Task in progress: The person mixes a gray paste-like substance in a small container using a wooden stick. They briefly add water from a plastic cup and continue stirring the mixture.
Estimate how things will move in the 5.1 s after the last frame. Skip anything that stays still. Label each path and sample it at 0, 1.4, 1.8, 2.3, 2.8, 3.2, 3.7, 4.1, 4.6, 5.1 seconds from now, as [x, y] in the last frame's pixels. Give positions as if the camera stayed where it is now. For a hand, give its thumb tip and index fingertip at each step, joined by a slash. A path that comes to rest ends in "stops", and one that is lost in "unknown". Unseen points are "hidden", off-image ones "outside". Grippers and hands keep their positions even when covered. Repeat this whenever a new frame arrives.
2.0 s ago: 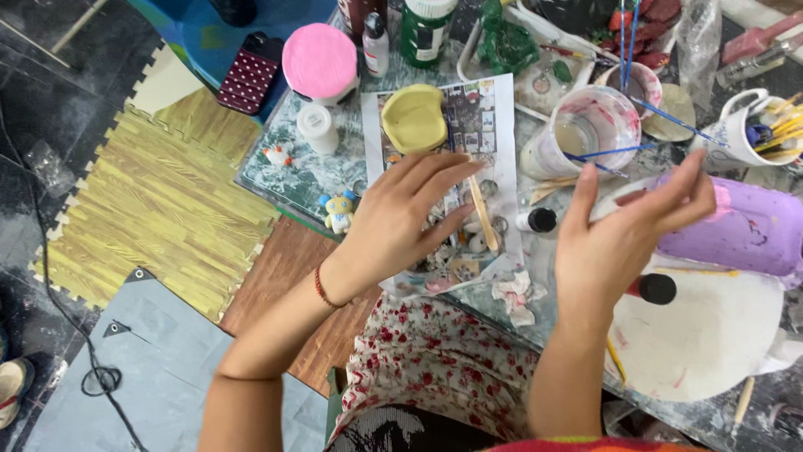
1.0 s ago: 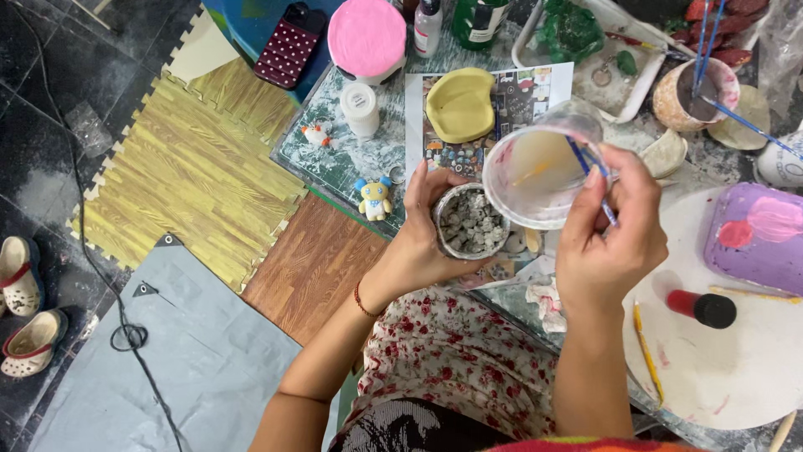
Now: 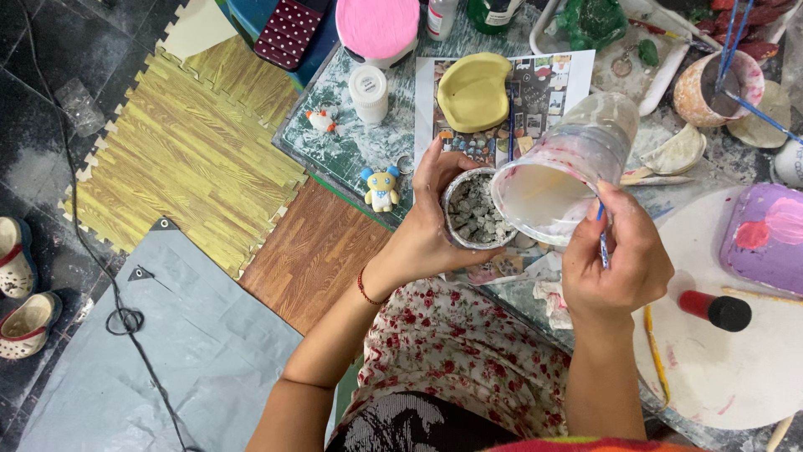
small plastic container of gray paste: [479, 210] [484, 214] [471, 207] [469, 206] [465, 203] [467, 206] [639, 341] outside outside outside
paint-stained clear plastic water cup with brushes: [565, 173] [619, 154] [637, 139] outside stops
flat wooden stirring stick: [538, 187] [538, 187] [538, 187] [538, 187] [538, 187] [535, 181] outside outside outside outside
left hand: [500, 254]/[435, 138] [496, 258]/[448, 144] [486, 246]/[447, 142] [485, 244]/[440, 145] [483, 243]/[431, 143] [487, 243]/[436, 144] [614, 399]/[664, 280] outside outside outside
right hand: [603, 199]/[619, 193] [680, 163]/[705, 146] [692, 148]/[715, 140] [672, 180]/[713, 176] [612, 215]/[626, 209] [533, 213]/[551, 204] outside outside outside outside

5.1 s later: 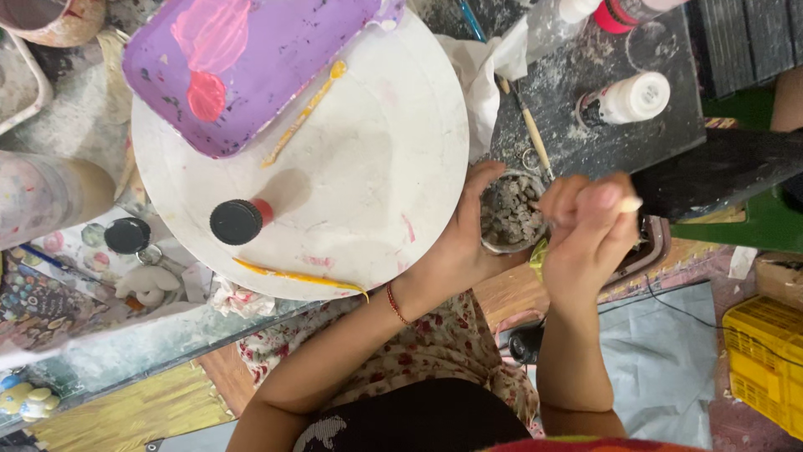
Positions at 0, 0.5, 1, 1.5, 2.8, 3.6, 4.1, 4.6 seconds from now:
flat wooden stirring stick: [552, 207] [539, 214] [540, 218] [543, 214] [520, 247] [543, 259] [536, 256] [541, 241]
left hand: [530, 251]/[494, 166] [516, 257]/[485, 170] [517, 256]/[486, 168] [514, 259]/[486, 171] [509, 262]/[482, 169] [507, 256]/[478, 171] [513, 258]/[485, 173] [515, 257]/[485, 173]
right hand: [607, 189]/[581, 213] [650, 146]/[620, 205] [676, 174]/[618, 213] [682, 173]/[626, 210] [544, 281]/[538, 268] [565, 287]/[570, 273] [577, 298]/[576, 267] [561, 241]/[567, 232]

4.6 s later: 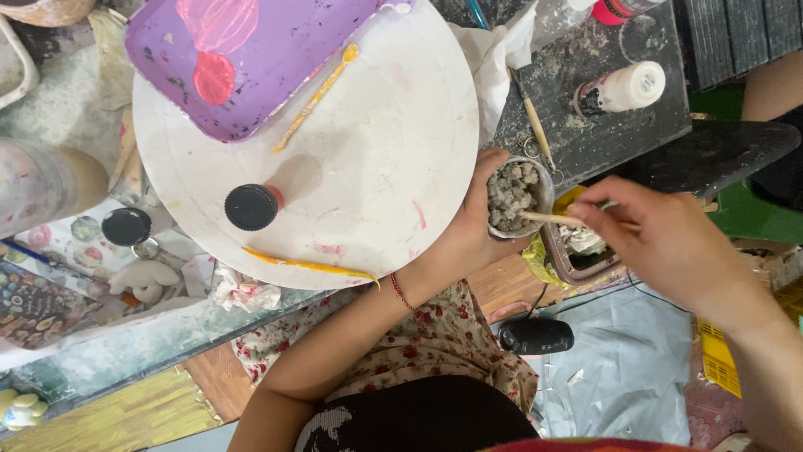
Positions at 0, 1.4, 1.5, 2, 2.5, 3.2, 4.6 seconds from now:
flat wooden stirring stick: [558, 220] [574, 227] [581, 222] [563, 189] [542, 210] [538, 186] [555, 207]
right hand: [578, 219]/[583, 210] [588, 249]/[604, 238] [598, 254]/[617, 242] [560, 198]/[563, 188] [569, 242]/[566, 225] [553, 214]/[554, 203] [555, 209]/[561, 205]

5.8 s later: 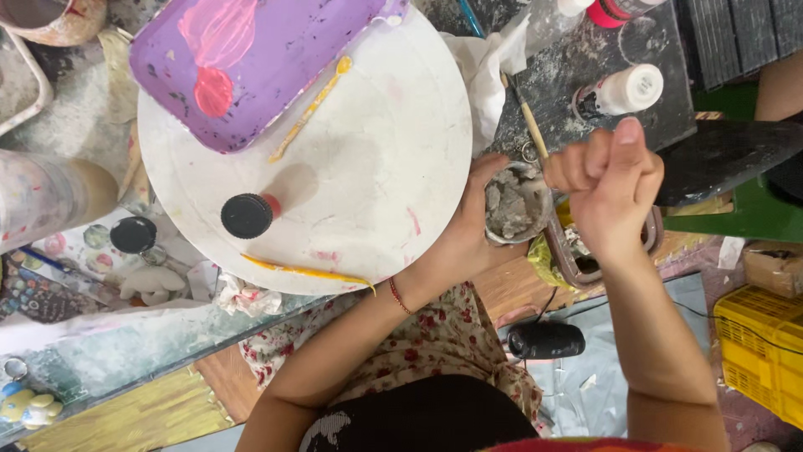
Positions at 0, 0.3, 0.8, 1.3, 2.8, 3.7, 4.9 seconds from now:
flat wooden stirring stick: [541, 183] [538, 212] [573, 212] [513, 231] [545, 215] [516, 219] [525, 209]
right hand: [636, 130]/[607, 192] [651, 167]/[609, 216] [712, 202]/[657, 241] [502, 304]/[507, 297] [676, 207]/[631, 240] [619, 240]/[591, 275] [670, 277]/[594, 285]

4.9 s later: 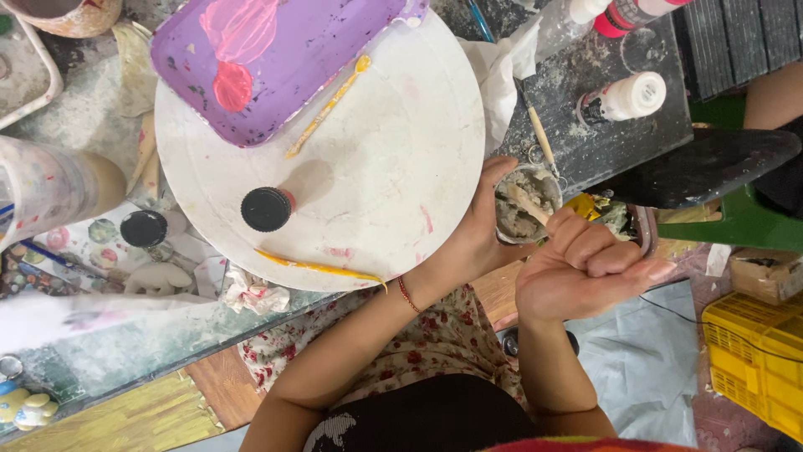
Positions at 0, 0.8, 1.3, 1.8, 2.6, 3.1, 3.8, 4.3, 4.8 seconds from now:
flat wooden stirring stick: [536, 208] [530, 209] [542, 204] [556, 211] [591, 217] [565, 172] [521, 178] [540, 208] [542, 226]
right hand: [678, 275]/[602, 283] [652, 270]/[589, 274] [673, 236]/[613, 255] [622, 272]/[574, 269] [636, 215]/[617, 218] [699, 124]/[667, 179] [597, 97]/[605, 139] [608, 204]/[563, 214] [548, 250]/[551, 241]

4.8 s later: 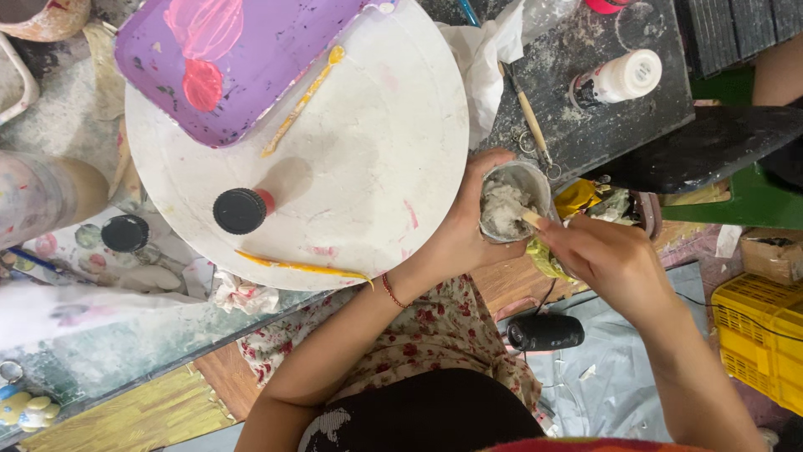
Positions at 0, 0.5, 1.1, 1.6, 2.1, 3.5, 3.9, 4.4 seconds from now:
flat wooden stirring stick: [536, 221] [562, 235] [584, 245] [565, 231] [591, 239] [598, 232] [584, 225] [560, 224]
right hand: [542, 245]/[545, 236] [580, 268]/[580, 249] [644, 269]/[646, 263] [608, 250]/[612, 240] [639, 254]/[637, 248] [639, 247]/[643, 247] [614, 241]/[623, 243] [581, 257]/[599, 258]

